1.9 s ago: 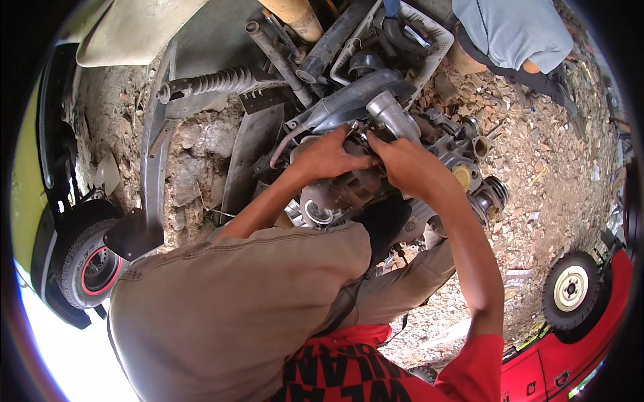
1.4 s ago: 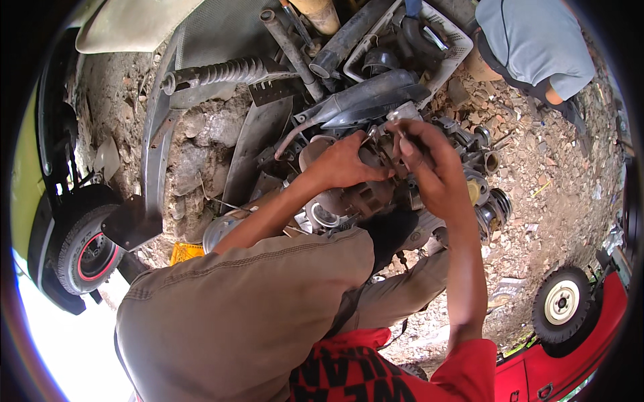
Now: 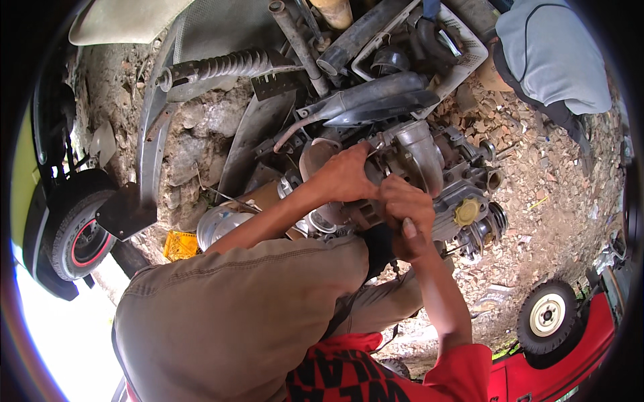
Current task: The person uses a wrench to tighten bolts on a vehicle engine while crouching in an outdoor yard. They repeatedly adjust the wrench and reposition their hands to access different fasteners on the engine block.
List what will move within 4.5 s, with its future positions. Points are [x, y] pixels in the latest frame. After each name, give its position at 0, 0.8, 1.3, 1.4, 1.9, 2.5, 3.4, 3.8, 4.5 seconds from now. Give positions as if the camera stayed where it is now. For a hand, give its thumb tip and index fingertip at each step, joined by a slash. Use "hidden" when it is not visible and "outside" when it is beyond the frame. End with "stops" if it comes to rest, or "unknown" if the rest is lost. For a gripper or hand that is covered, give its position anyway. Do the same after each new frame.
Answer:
long metal combination wrench: [381, 167] [402, 186] [415, 198] [408, 196] [405, 199] [415, 216] [416, 220] [415, 219] [401, 198]
shiny silver combination wrench: hidden hidden hidden hidden hidden hidden [332, 225] [335, 227] [347, 142]
left hand: [380, 191]/[367, 147] [386, 189]/[363, 143] [391, 194]/[368, 140] [389, 193]/[364, 139] [389, 194]/[361, 143] [343, 220]/[336, 195] [330, 225]/[341, 214] [335, 224]/[342, 214] [364, 150]/[360, 143]
right hand: [406, 221]/[402, 220] [415, 114]/[400, 146] [486, 199]/[439, 219] [473, 200]/[429, 220] [475, 243]/[434, 253] [403, 204]/[410, 205] [407, 206]/[413, 208] [404, 203]/[410, 206] [465, 226]/[427, 235]

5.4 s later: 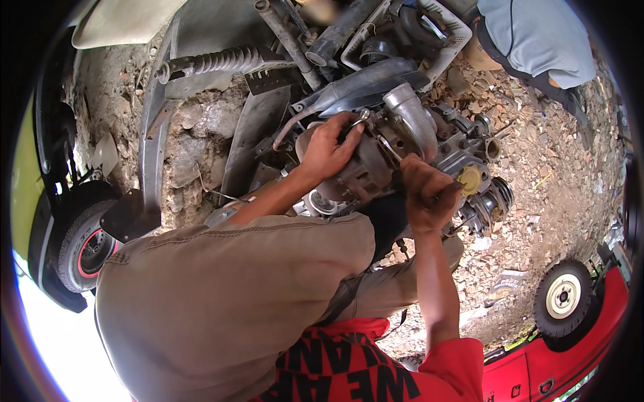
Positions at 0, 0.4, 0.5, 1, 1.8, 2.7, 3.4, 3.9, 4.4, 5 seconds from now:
long metal combination wrench: [393, 154] [375, 134] hidden hidden hidden hidden [362, 114] hidden hidden [372, 99]
shiny silver combination wrench: [353, 124] [350, 122] [349, 119] [346, 134] [347, 137] hidden hidden hidden hidden [358, 121]
left hand: [361, 129]/[357, 120] [354, 128]/[351, 121] [351, 126]/[346, 120] [345, 139]/[345, 129] [346, 143]/[346, 131] [380, 137]/[377, 105] [380, 135]/[371, 121] [380, 132]/[375, 113] [379, 128]/[375, 112] [383, 123]/[365, 116]
right hand: [465, 190]/[427, 202] [424, 114]/[400, 145] [410, 85]/[392, 122] [397, 87]/[390, 125] [372, 106]/[369, 135] [336, 102]/[353, 92] [347, 133]/[382, 53] [331, 82]/[381, 11] [321, 60]/[355, 8] [410, 32]/[415, 33]

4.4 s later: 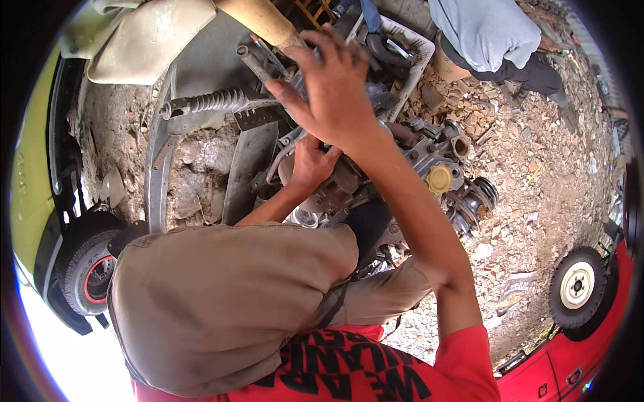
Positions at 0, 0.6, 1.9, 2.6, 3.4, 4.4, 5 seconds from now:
long metal combination wrench: hidden [333, 120] [359, 172] [330, 126] hidden hidden hidden
left hand: [341, 143]/[336, 130] [344, 138]/[330, 136] [319, 133]/[329, 143] [338, 157]/[331, 133] [343, 152]/[337, 132] stops
right hand: [269, 90]/[288, 49] [328, 56]/[341, 55] [372, 193]/[373, 181] [325, 135]/[330, 132] [266, 115]/[284, 65] [251, 91]/[268, 59] [263, 93]/[270, 63]

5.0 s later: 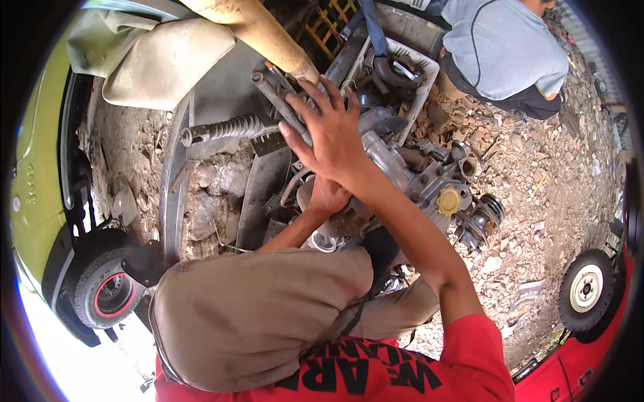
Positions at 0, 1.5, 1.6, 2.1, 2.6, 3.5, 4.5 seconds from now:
long metal combination wrench: hidden hidden hidden [316, 146] [394, 129] [394, 219] [425, 209]
shiny silver combination wrench: hidden [283, 188] [279, 185] [303, 169] [327, 154] [324, 152] [321, 177]
left hand: [356, 180]/[353, 158] [355, 175]/[341, 155] [356, 175]/[345, 154] [350, 175]/[347, 158] [331, 150]/[342, 163] [324, 155]/[331, 162] [327, 181]/[318, 169]
right hand: [285, 128]/[290, 97] [239, 146]/[246, 59] [250, 141]/[260, 75] [311, 145]/[322, 149] [409, 111]/[375, 121] [386, 218]/[381, 209] [420, 212]/[421, 198]

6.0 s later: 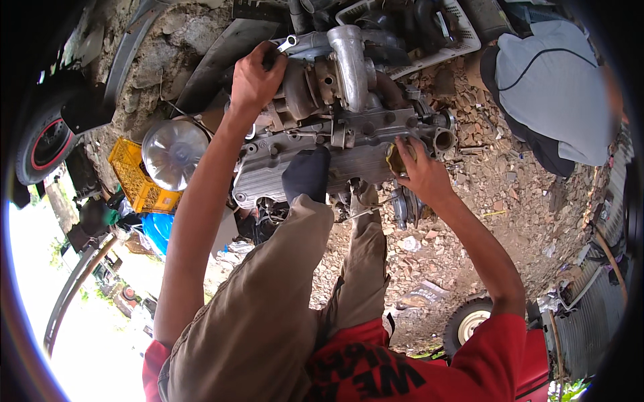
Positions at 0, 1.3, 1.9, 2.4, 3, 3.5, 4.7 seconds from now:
long metal combination wrench: [411, 153] [407, 154] [353, 185] [320, 153] [292, 154] hidden [311, 175]
shiny silver combination wrench: [279, 51] [241, 116] [231, 143] [225, 135] [220, 163] [287, 166] [220, 192]
clear plastic cup: [247, 124] [247, 124] [247, 124] [234, 140] [290, 155] [290, 163] [266, 179]
left hand: [284, 56]/[274, 47] [245, 114]/[235, 104] [253, 139]/[226, 128] [254, 143]/[220, 127] [207, 157]/[241, 145] [260, 128]/[285, 116] [249, 196]/[224, 154]
right hand: [398, 181]/[400, 140] [408, 172]/[392, 142] [343, 183]/[337, 163] [294, 163]/[307, 141] [287, 99]/[260, 119] [260, 110]/[257, 109] [319, 129]/[290, 137]

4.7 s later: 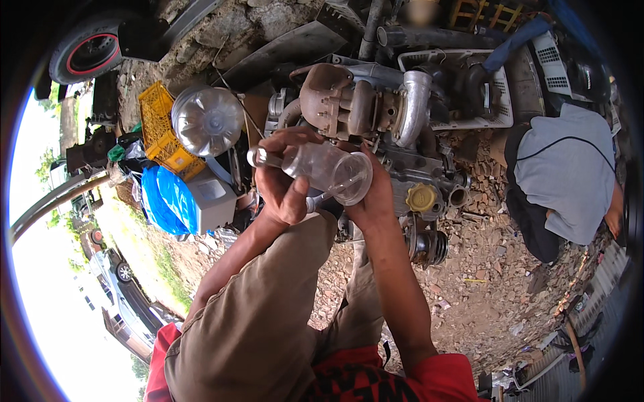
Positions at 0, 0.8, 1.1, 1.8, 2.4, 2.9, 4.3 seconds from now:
long metal combination wrench: [347, 185] [446, 245] [516, 295] [552, 349] hidden hidden [467, 389]
shiny silver combination wrench: [277, 163] hidden [597, 302] [583, 259] outside hidden hidden
right hand: [369, 148]/[342, 145] [516, 202]/[492, 195] [577, 266]/[569, 262] [579, 330]/[571, 308] unknown

